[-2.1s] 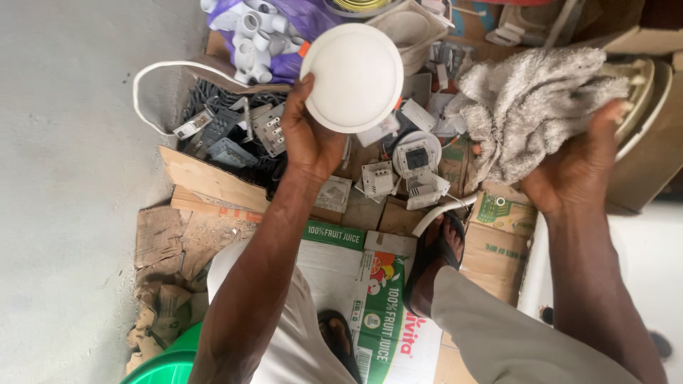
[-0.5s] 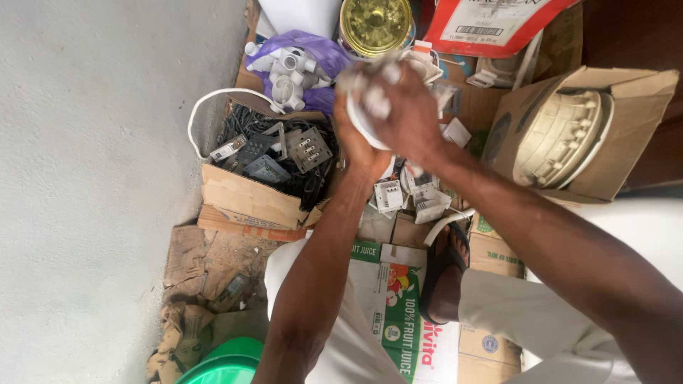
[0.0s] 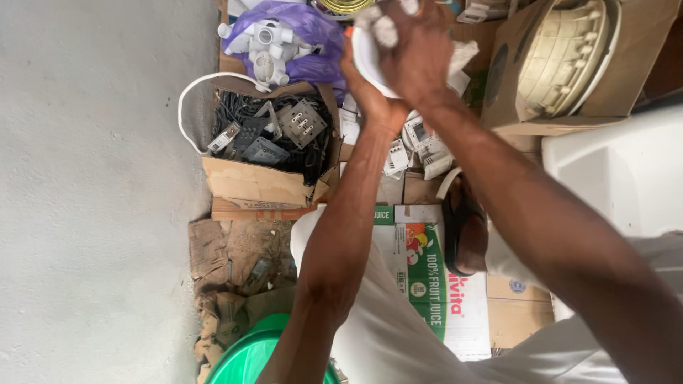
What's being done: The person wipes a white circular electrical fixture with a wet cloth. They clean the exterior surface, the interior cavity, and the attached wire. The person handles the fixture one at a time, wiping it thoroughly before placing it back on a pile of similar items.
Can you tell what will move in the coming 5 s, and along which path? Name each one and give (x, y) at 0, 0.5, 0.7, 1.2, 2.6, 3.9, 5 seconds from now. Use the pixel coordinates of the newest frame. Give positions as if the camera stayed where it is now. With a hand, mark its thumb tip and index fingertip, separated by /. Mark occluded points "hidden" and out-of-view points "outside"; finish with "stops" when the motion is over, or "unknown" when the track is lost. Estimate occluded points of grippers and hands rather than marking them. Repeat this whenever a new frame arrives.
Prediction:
white circular light fixture: (377, 55) (384, 63) (400, 67) (385, 67) (459, 73) (463, 73) (441, 73)
off-white cleaning cloth: (400, 27) (427, 91) (420, 60) (415, 103) (487, 36) (462, 104) (485, 67)
left hand: (334, 44)/(368, 26) (340, 49)/(374, 29) (362, 53)/(397, 38) (346, 57)/(382, 22) (454, 72)/(449, 54) (460, 82)/(467, 59) (445, 89)/(435, 54)
right hand: (370, 45)/(375, 20) (402, 101)/(396, 71) (409, 72)/(405, 38) (416, 123)/(402, 89) (465, 46)/(459, 30) (465, 48)/(442, 59) (476, 39)/(474, 26)

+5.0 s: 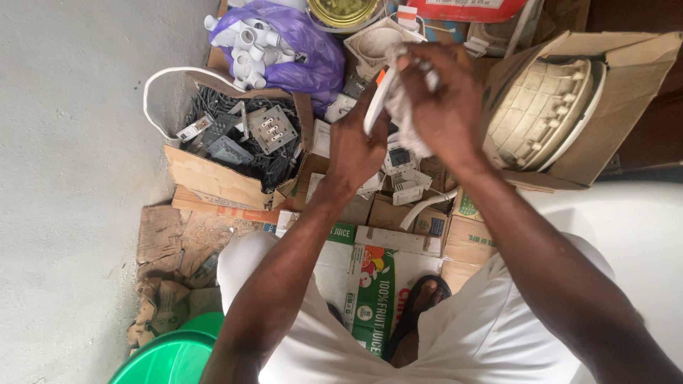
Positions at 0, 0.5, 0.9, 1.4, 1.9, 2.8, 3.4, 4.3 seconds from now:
white circular light fixture: (380, 96) (372, 100) (364, 104) (365, 102) (370, 100) (387, 84) (374, 105) (379, 100)
off-white cleaning cloth: (409, 98) (398, 103) (394, 102) (398, 100) (403, 93) (430, 96) (407, 114) (413, 105)
left hand: (382, 113)/(375, 76) (368, 122)/(363, 80) (363, 121)/(364, 93) (362, 117)/(360, 91) (367, 117)/(363, 87) (389, 107)/(383, 89) (364, 122)/(367, 94) (368, 122)/(369, 101)
right hand: (401, 69)/(400, 56) (383, 88)/(381, 75) (375, 90)/(366, 83) (379, 87)/(371, 76) (385, 81)/(384, 58) (433, 55)/(436, 38) (393, 89)/(386, 72) (403, 69)/(392, 58)

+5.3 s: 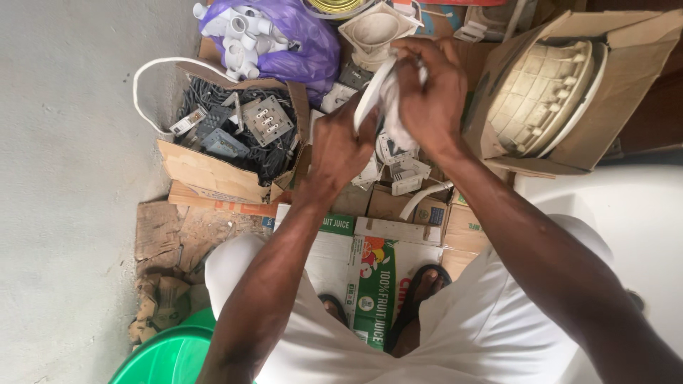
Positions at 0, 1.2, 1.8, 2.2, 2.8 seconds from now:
white circular light fixture: (372, 92) (347, 65) (358, 97) (378, 99) (374, 103)
off-white cleaning cloth: (398, 105) (404, 102) (378, 80) (396, 54) (395, 61)
left hand: (368, 111)/(374, 88) (360, 93)/(357, 81) (363, 123)/(353, 81) (366, 130)/(360, 84) (370, 119)/(366, 84)
right hand: (402, 59)/(386, 45) (393, 54)/(399, 26) (369, 70)/(363, 47) (384, 50)/(381, 29) (386, 52)/(386, 32)

